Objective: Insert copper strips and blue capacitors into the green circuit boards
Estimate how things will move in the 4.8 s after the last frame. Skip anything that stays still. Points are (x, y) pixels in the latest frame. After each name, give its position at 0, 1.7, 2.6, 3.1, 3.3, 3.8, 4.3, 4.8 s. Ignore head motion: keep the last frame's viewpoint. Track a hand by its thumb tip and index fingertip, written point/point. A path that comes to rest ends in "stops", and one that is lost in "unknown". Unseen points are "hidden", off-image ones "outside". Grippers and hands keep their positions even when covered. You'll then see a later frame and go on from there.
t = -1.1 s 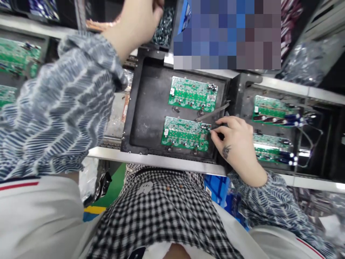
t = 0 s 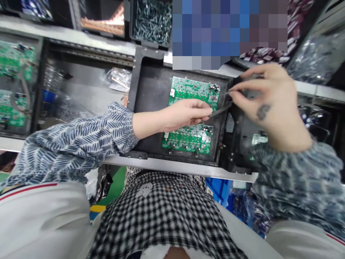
copper strip: hidden hidden (149, 62) (221, 101) (234, 72) (201, 82) (182, 88) (187, 94)
copper strip: hidden hidden hidden (213, 96) (223, 73) (165, 36) (166, 62) (149, 34)
left hand: (211, 112)/(209, 112) (124, 96)/(129, 84) (136, 75)/(148, 79) (204, 109)/(203, 111) (209, 88)/(207, 91) (168, 62)/(164, 64) (178, 77)/(172, 77) (110, 28)/(104, 31)
right hand: (225, 96)/(225, 95) (224, 123)/(231, 121) (215, 132)/(211, 134) (227, 121)/(235, 106) (233, 72)/(227, 79) (185, 91)/(182, 93) (184, 88)/(178, 89) (197, 102)/(192, 104)

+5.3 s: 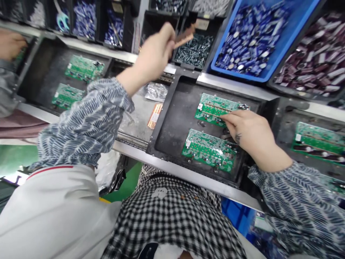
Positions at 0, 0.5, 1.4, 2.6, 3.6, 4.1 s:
copper strip: (184, 37) (238, 86) (217, 96) hidden hidden hidden
copper strip: (187, 32) (242, 87) hidden (204, 146) (211, 148) (211, 148)
handful of blue capacitors: hidden hidden hidden hidden (271, 16) (275, 60)
left hand: (175, 39)/(177, 45) (224, 96)/(223, 101) (202, 106)/(203, 107) unknown
right hand: (224, 120)/(216, 122) (233, 105)/(227, 95) (206, 146)/(196, 143) (207, 155)/(198, 154) (237, 153)/(235, 154) (282, 147)/(314, 120)

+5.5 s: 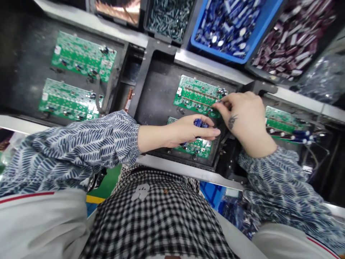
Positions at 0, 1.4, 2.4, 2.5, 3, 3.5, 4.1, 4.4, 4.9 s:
handful of blue capacitors: (201, 124) (202, 136) (201, 132) (198, 131) (198, 138) (198, 133) (195, 138) (181, 173) (190, 166)
blue capacitor: hidden (210, 137) (215, 131) (224, 121) (226, 108) (224, 110) stops
blue capacitor: hidden hidden hidden hidden hidden (215, 128) (225, 115) (223, 115) (222, 117)
left hand: (226, 134)/(213, 127) (222, 131)/(214, 137) (216, 134)/(214, 132) (211, 132)/(213, 131) (221, 125)/(212, 136) (219, 126)/(212, 133) (216, 128)/(214, 133) (210, 160)/(212, 165) (207, 146)/(206, 158)
right hand: (216, 103)/(218, 104) (220, 110)/(222, 111) (214, 132)/(212, 122) (221, 122)/(220, 117) (225, 108)/(224, 107) (221, 124)/(219, 112) (225, 116)/(227, 113) (223, 117)/(227, 116) (206, 152)/(211, 138)

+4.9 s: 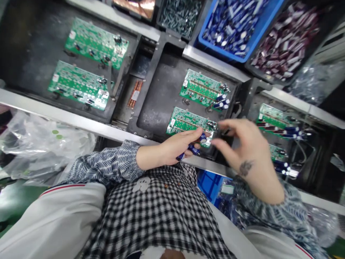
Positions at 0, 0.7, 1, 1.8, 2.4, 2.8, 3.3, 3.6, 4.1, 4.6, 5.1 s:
handful of blue capacitors: (193, 147) (184, 164) (186, 161) (170, 171) (181, 165) (188, 157) (184, 166) (193, 161) (198, 147) (226, 112) (247, 133)
blue capacitor: hidden hidden (199, 158) (213, 145) (208, 143) (204, 141) (208, 145) (207, 143) (218, 146) (232, 151) (232, 151)
blue capacitor: hidden hidden hidden hidden hidden hidden hidden hidden (207, 152) (229, 115) (265, 144)
left hand: (210, 128)/(208, 140) (197, 159)/(203, 153) (205, 149)/(205, 156) (188, 155)/(190, 164) (199, 148)/(194, 164) (205, 141)/(199, 151) (199, 151)/(199, 159) (196, 152)/(199, 158) (209, 150)/(214, 147) (229, 113)/(235, 109) (255, 131)/(261, 133)
right hand: (209, 134)/(214, 122) (212, 137)/(207, 135) (210, 141)/(202, 135) (212, 146)/(213, 143) (210, 144)/(209, 143) (207, 147)/(204, 144) (210, 146)/(210, 144) (209, 143)/(209, 142) (210, 144)/(209, 143) (216, 147)/(218, 140) (256, 145)/(259, 140)

